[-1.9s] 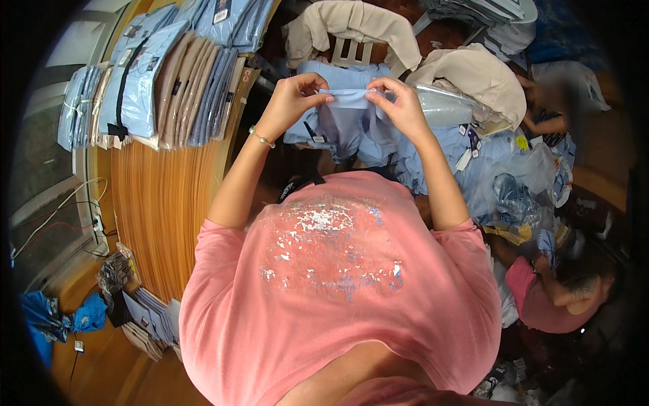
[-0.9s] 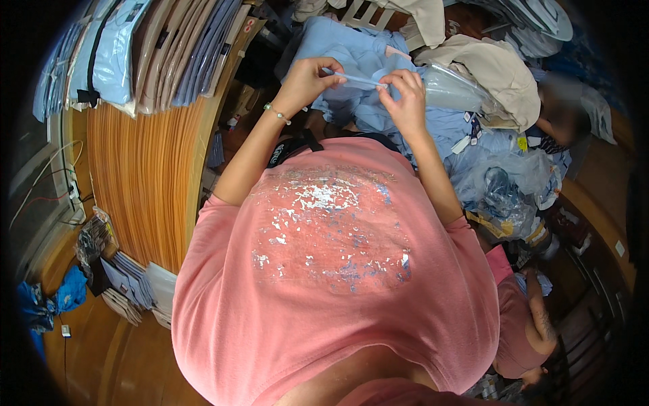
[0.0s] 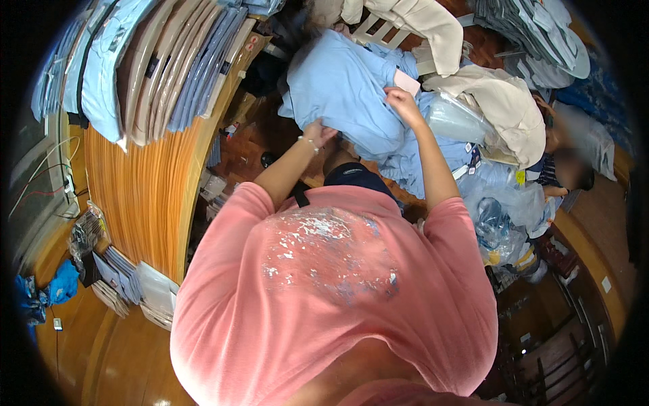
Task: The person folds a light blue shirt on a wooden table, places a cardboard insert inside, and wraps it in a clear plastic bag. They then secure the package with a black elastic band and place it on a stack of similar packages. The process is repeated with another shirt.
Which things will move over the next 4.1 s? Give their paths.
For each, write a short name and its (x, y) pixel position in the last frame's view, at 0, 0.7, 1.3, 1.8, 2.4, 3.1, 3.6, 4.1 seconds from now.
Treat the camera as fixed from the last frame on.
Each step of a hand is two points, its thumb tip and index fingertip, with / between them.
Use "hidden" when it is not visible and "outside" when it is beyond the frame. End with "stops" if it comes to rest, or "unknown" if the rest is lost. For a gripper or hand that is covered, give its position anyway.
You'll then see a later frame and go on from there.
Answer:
light blue buttoned shirt: (347, 96) (310, 126) (144, 263) (97, 232) (148, 200) (152, 190) (149, 193) (145, 199)
left hand: (318, 116)/(325, 118) (258, 132)/(268, 129) (109, 281)/(101, 266) (121, 268)/(115, 262) (127, 189)/(124, 186) (134, 174)/(134, 174) (126, 197)/(123, 196) (124, 202)/(123, 200)
right hand: (383, 98)/(385, 99) (374, 134)/(368, 131) (126, 139)/(125, 134) (119, 144)/(122, 131) (134, 167)/(132, 166) (139, 162)/(137, 159) (136, 130)/(132, 121) (131, 145)/(128, 142)

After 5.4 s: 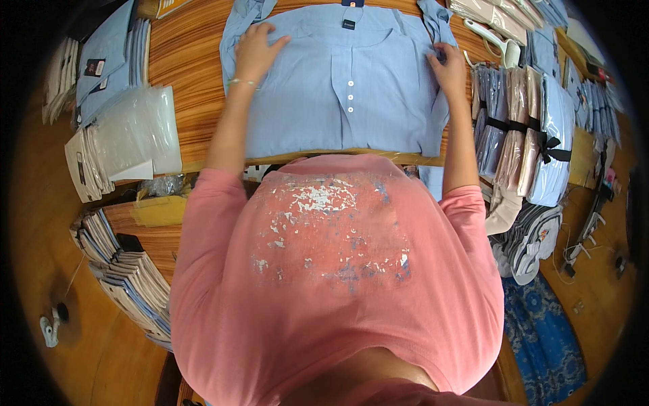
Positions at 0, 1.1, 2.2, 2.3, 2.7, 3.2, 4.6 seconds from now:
light blue buttoned shirt: (345, 89) outside (322, 28) (324, 42) (326, 63) (320, 73) (217, 121)

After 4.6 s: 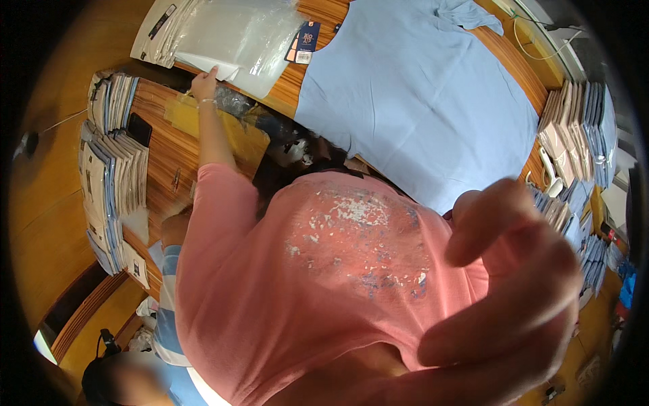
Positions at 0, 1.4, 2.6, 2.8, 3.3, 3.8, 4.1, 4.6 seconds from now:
light blue buttoned shirt: (416, 101) (416, 101) (416, 101) (416, 101) (453, 107) (448, 121) (503, 141) (519, 123)
beige cardboard insert: hidden outside (388, 64) stops
left hand: (218, 64)/(214, 77) (342, 72)/(339, 58) (357, 90)/(362, 71) (356, 90)/(361, 70) (335, 145)/(328, 149) (317, 136)/(322, 131) (304, 101)/(313, 94) (422, 79)/(428, 67)
right hand: (381, 331)/(340, 300) (391, 39)/(393, 29) (420, 94)/(430, 78) (420, 95)/(429, 79) (476, 171)/(481, 174) (464, 234)/(466, 238) (488, 228)/(494, 224) (518, 194)/(515, 184)

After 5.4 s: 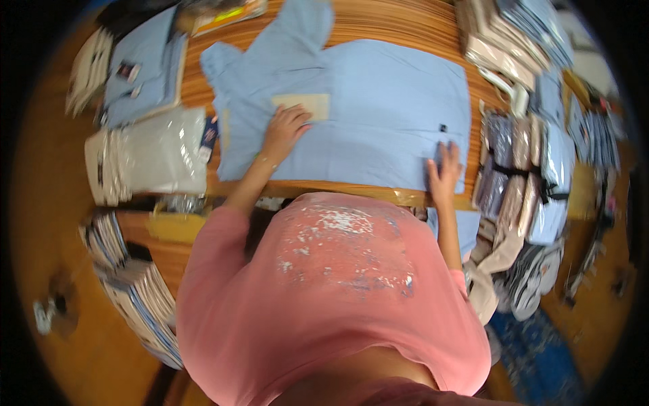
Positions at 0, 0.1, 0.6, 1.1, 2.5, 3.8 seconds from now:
light blue buttoned shirt: (345, 117) (319, 126) (260, 124) (168, 159) (364, 138) (138, 215)
left hand: (310, 125)/(310, 113) (304, 123)/(302, 111) (250, 132)/(232, 114) (249, 132)/(240, 120) (251, 41)/(241, 38) (200, 102)/(214, 91)
right hand: (429, 154)/(440, 138) (422, 133)/(428, 117) (226, 50)/(234, 39) (295, 26)/(289, 23) (469, 82)/(470, 78) (234, 158)/(226, 152)

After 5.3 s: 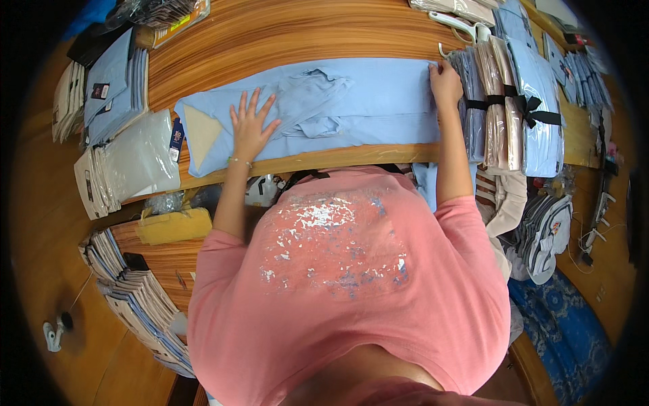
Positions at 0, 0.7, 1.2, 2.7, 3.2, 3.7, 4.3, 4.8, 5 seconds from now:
light blue buttoned shirt: (319, 107) (313, 106) (293, 109) (284, 116) (281, 112) (276, 110) (286, 73) (315, 113) (319, 111)
left hand: (279, 120)/(273, 96) (351, 98)/(346, 84) (358, 104)/(339, 85) (216, 142)/(212, 140) (210, 139)/(212, 138) (212, 135)/(204, 138) (208, 120)/(205, 103) (264, 152)/(262, 145) (273, 150)/(268, 147)
right hand: (429, 67)/(438, 67) (398, 94)/(404, 78) (381, 67)/(381, 58) (254, 70)/(258, 68) (245, 66)/(242, 63) (244, 66)/(247, 54) (363, 81)/(358, 72) (365, 155)/(366, 147) (360, 148)/(364, 144)

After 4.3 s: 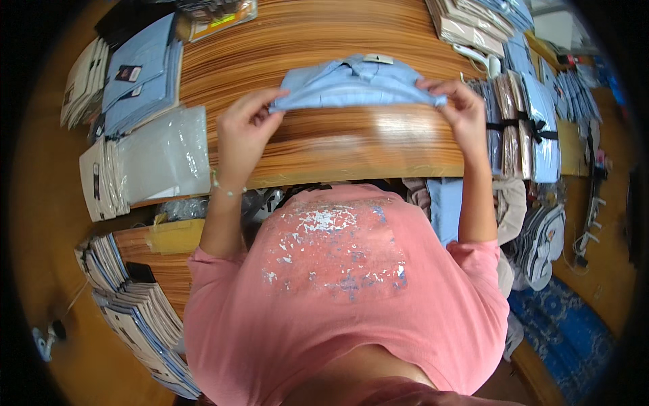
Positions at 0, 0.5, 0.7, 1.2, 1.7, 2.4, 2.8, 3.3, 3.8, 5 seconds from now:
light blue buttoned shirt: (355, 85) (356, 130) (357, 128) (357, 126) (357, 127) (356, 125) (341, 117) stops
clear plastic bag: (164, 157) (164, 157) (164, 157) (164, 157) (164, 157) (164, 157) (164, 157) (160, 162) (156, 158) (190, 108)
left hand: (280, 115)/(282, 96) (307, 161)/(304, 154) (314, 160)/(307, 157) (318, 171)/(319, 163) (318, 168)/(314, 161) (294, 129)/(290, 126) (174, 184)/(173, 185) (177, 158)/(173, 159) (192, 152)/(182, 149) (249, 136)/(247, 132)
right hand: (429, 103)/(428, 95) (400, 170)/(401, 162) (393, 164)/(397, 160) (391, 168)/(388, 165) (394, 167)/(401, 159) (390, 122)/(388, 109) (273, 143)/(266, 139) (193, 148)/(195, 140) (186, 139)/(189, 138) (237, 73)/(229, 73)

